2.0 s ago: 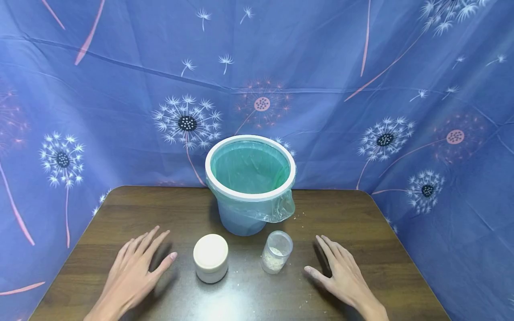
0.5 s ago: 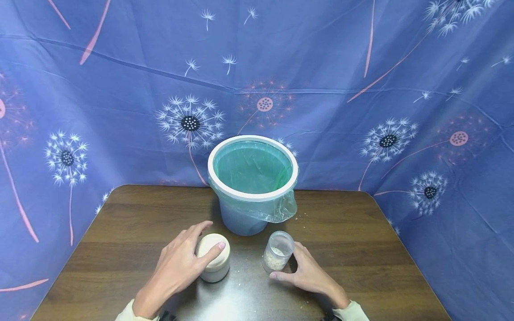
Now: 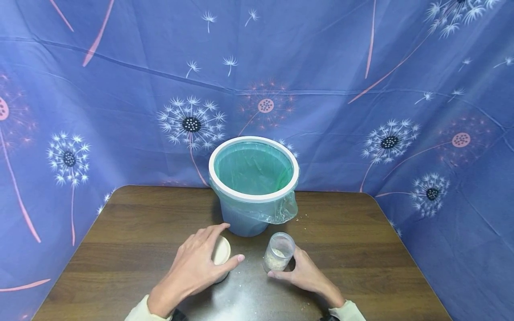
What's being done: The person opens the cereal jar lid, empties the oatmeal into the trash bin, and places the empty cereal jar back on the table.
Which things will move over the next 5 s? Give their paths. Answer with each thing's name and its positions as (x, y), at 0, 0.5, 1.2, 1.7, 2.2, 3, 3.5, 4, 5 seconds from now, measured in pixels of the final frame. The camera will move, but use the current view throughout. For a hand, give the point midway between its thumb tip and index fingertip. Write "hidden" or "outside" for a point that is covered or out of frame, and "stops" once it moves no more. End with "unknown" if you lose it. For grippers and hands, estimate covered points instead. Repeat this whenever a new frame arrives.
clear round jar lid: (282, 244) (282, 244) (281, 242) (280, 241) (273, 244) (268, 245) stops
left hand: (239, 242) (249, 249) (254, 248) (257, 247) (265, 244) (281, 245) (280, 246) (279, 240) (276, 241)

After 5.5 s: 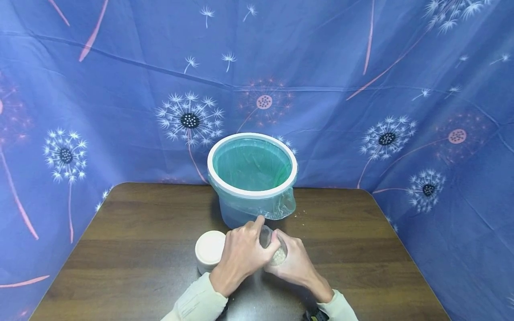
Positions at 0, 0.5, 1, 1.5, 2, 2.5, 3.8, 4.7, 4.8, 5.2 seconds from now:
clear round jar lid: (265, 238) (266, 240) (268, 246) (267, 245) (267, 245) (266, 244) (263, 239) (266, 243) (267, 244) (268, 248)
left hand: (273, 235) (275, 243) (279, 249) (275, 246) (274, 246) (275, 244) (270, 237) (278, 246) (280, 248) (278, 251)
right hand: (270, 255) (272, 258) (273, 268) (268, 266) (267, 265) (266, 263) (269, 260) (270, 265) (271, 269) (270, 274)

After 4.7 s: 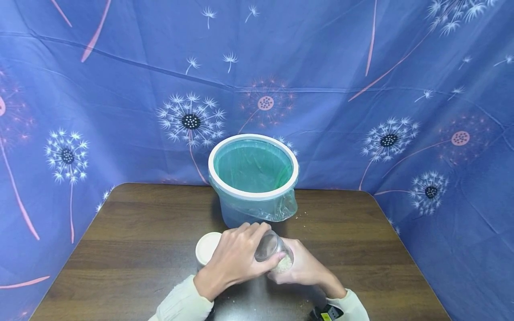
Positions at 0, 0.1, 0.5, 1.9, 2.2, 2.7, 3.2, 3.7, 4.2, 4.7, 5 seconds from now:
left hand: (279, 248) (281, 250) (279, 253) (277, 247) (277, 245) (277, 244) (273, 238) (276, 244) (284, 250) (279, 251) (277, 252)
right hand: (271, 266) (272, 271) (271, 276) (267, 268) (268, 263) (268, 262) (267, 259) (268, 262) (275, 274) (273, 278) (271, 279)

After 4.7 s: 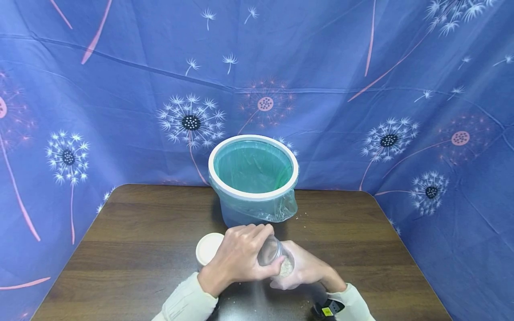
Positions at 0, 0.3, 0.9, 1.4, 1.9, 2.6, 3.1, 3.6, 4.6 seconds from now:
clear plastic jar of oatmeal: (282, 261) (281, 262) (282, 261) (281, 257) (279, 254) (277, 254) (276, 252) (276, 252) (282, 261)
clear round jar lid: (269, 251) (268, 252) (269, 252) (268, 247) (266, 243) (265, 244) (263, 240) (264, 240) (268, 251)
left hand: (279, 252) (277, 253) (279, 251) (276, 249) (273, 244) (272, 245) (270, 241) (272, 241) (281, 254)
right hand: (273, 278) (271, 279) (270, 277) (270, 271) (268, 262) (268, 264) (268, 261) (268, 260) (276, 279)

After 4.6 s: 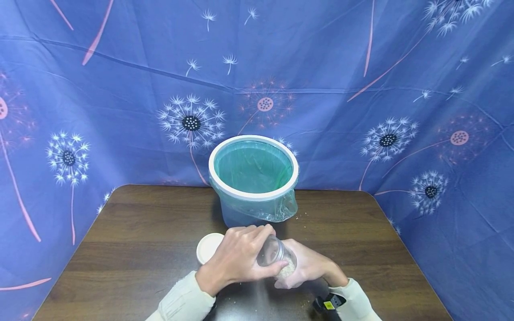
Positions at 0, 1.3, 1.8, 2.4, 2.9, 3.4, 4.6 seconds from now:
clear round jar lid: (269, 251) (268, 250) (267, 245) (266, 241) (265, 240) (265, 239) (269, 244)
left hand: (282, 254) (277, 250) (274, 246) (274, 241) (274, 239) (273, 238) (281, 248)
right hand: (276, 278) (269, 275) (267, 269) (267, 262) (269, 260) (269, 257) (274, 269)

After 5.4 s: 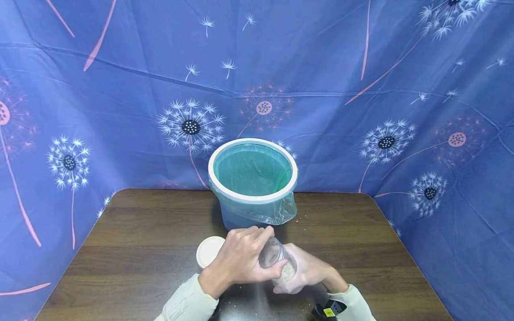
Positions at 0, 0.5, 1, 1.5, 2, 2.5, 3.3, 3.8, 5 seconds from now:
clear plastic jar of oatmeal: (284, 263) (282, 261) (279, 255) (280, 255) (283, 261) (286, 267) (283, 259) (280, 255) (279, 250)
clear round jar lid: (271, 252) (270, 250) (267, 243) (266, 243) (269, 251) (271, 258) (269, 249) (266, 242) (266, 239)
left hand: (280, 256) (278, 253) (273, 245) (276, 246) (283, 253) (287, 262) (280, 254) (276, 246) (277, 241)
right hand: (275, 284) (271, 277) (268, 264) (269, 266) (273, 275) (278, 285) (272, 274) (269, 262) (273, 259)

